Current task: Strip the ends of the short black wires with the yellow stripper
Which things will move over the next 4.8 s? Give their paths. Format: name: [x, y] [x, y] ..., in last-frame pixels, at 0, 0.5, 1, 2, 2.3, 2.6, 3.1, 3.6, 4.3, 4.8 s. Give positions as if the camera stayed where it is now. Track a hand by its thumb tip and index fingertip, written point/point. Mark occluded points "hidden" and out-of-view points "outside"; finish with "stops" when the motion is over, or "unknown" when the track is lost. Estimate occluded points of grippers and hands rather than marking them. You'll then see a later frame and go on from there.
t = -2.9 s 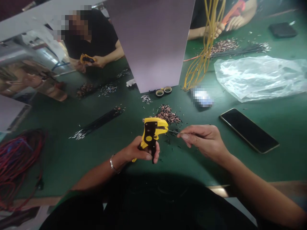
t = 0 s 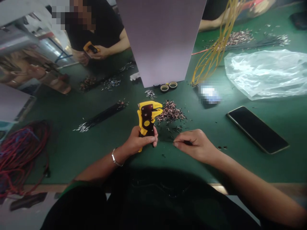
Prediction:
yellow and black wire stripper: [147, 118] [149, 119] [152, 126] [156, 129] [157, 128] [154, 126] [156, 130] stops
small bunch of short black wires: [178, 142] [185, 132] [180, 131] [176, 137] [175, 137] [179, 128] [181, 129] stops
left hand: [157, 139]/[156, 136] [157, 142]/[157, 133] [160, 149]/[162, 138] [164, 145]/[158, 144] [163, 143]/[155, 145] [160, 149]/[159, 144] [158, 154]/[160, 148] [160, 154]/[155, 152] [157, 156]/[163, 148] [156, 160]/[164, 150]
right hand: [175, 143]/[176, 151] [183, 133]/[185, 141] [180, 133]/[183, 144] [176, 138]/[182, 150] [174, 137]/[177, 148] [180, 130]/[177, 137] [180, 131]/[177, 137] [178, 132]/[176, 136] [180, 131]/[177, 135] [181, 132]/[179, 135]

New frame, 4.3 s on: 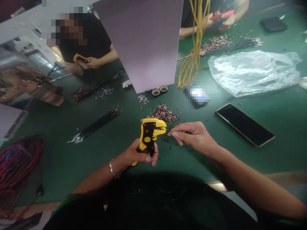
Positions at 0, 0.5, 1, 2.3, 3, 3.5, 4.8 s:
yellow and black wire stripper: [149, 135] [150, 136] [150, 138] [149, 137] [150, 139] [146, 129] [152, 136]
small bunch of short black wires: [173, 131] [173, 131] [173, 132] [174, 132] [175, 132] [173, 130] [168, 143]
left hand: [151, 161]/[157, 152] [150, 165]/[158, 154] [152, 164]/[157, 156] [153, 163]/[156, 155] [156, 163]/[155, 158] [153, 153]/[153, 147] [160, 156]/[160, 150]
right hand: [170, 133]/[169, 138] [171, 134]/[171, 138] [172, 136]/[172, 139] [173, 137]/[171, 139] [174, 137]/[173, 139] [174, 133]/[173, 135] [167, 146]/[167, 156]

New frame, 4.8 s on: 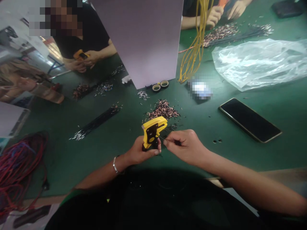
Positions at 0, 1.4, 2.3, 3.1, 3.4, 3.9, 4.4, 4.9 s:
yellow and black wire stripper: [152, 133] [150, 132] [151, 135] [148, 129] [147, 129] [152, 132] [138, 117] [143, 123]
small bunch of short black wires: [168, 140] [174, 127] [174, 129] [172, 127] [172, 127] [176, 128] [172, 134] [169, 141]
left hand: [160, 153]/[160, 147] [151, 158]/[158, 150] [155, 160]/[157, 154] [154, 153]/[156, 147] [155, 153]/[157, 143] [158, 148]/[154, 147] [152, 139]/[151, 132] [154, 143]/[152, 139]
right hand: [167, 142]/[167, 153] [172, 130]/[171, 135] [172, 133]/[173, 137] [172, 130]/[171, 133] [174, 129]/[174, 135] [175, 131]/[177, 138] [170, 137]/[173, 143] [165, 145]/[170, 151]

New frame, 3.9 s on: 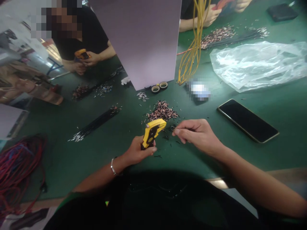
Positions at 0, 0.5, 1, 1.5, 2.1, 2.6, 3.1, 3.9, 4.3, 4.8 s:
yellow and black wire stripper: [152, 133] [138, 119] [142, 124] [144, 126] [151, 132] [152, 132] [151, 129] [150, 133] [150, 133] [147, 133]
small bunch of short black wires: [175, 129] [171, 136] [169, 142] [168, 131] [166, 136] [166, 137] [165, 136] [172, 129] stops
left hand: [157, 149]/[154, 148] [151, 140]/[150, 134] [153, 144]/[152, 140] [153, 152]/[157, 137] [159, 154]/[161, 144] [161, 151]/[157, 148] [160, 149]/[154, 147] [153, 159]/[156, 151] [154, 159]/[155, 152] [154, 156]/[149, 153]
right hand: [174, 132]/[176, 139] [169, 139]/[172, 144] [164, 146]/[169, 152] [167, 132]/[169, 141] [163, 137]/[167, 149] [161, 139]/[166, 150] [161, 139]/[163, 148] [170, 131]/[168, 138] [170, 132]/[168, 139] [170, 131]/[168, 135]

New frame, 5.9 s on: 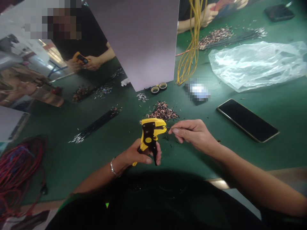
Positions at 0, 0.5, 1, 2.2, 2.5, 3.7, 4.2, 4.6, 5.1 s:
yellow and black wire stripper: [149, 135] [149, 135] [150, 136] [150, 138] [149, 133] [142, 125] [145, 127] [150, 131] [153, 133]
small bunch of short black wires: [173, 128] [173, 129] [172, 129] [173, 129] [173, 128] [168, 141] [170, 130] [168, 135] [167, 139]
left hand: [153, 163]/[160, 151] [153, 164]/[160, 152] [154, 163]/[159, 152] [158, 161]/[155, 156] [157, 156]/[152, 154] [154, 145]/[152, 141] [154, 149]/[157, 137] [160, 153]/[162, 144] [161, 150]/[159, 147]
right hand: [173, 131]/[170, 135] [173, 132]/[170, 135] [173, 132]/[170, 136] [172, 133]/[171, 136] [173, 132]/[170, 135] [166, 143]/[165, 149] [171, 132]/[169, 140] [168, 136]/[168, 149] [165, 139]/[170, 151]

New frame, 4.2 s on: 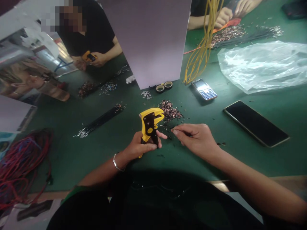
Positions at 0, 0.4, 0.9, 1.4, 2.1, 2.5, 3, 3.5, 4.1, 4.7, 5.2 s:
yellow and black wire stripper: [149, 125] [155, 129] [157, 131] [155, 132] [154, 129] [156, 132] [157, 135] [156, 134] [155, 134] [152, 130] [144, 121]
small bunch of short black wires: [175, 130] [173, 134] [172, 138] [168, 138] [175, 125] [178, 128] [179, 128] [178, 128] [177, 128] [176, 126] [177, 129]
left hand: [157, 147]/[161, 136] [163, 152]/[166, 143] [164, 149]/[163, 145] [166, 149]/[158, 150] [159, 154]/[159, 148] [158, 159]/[160, 151] [158, 163]/[165, 153] [158, 161]/[164, 151] [161, 160]/[161, 152] [159, 152]/[154, 149] [155, 141]/[154, 137]
right hand: [176, 131]/[174, 139] [173, 135]/[173, 148] [169, 138]/[175, 150] [168, 140]/[171, 150] [178, 128]/[172, 130] [176, 131]/[178, 139] [176, 131]/[180, 141] [177, 131]/[176, 138] [177, 130]/[173, 136] [177, 128]/[173, 132] [176, 130]/[173, 135]

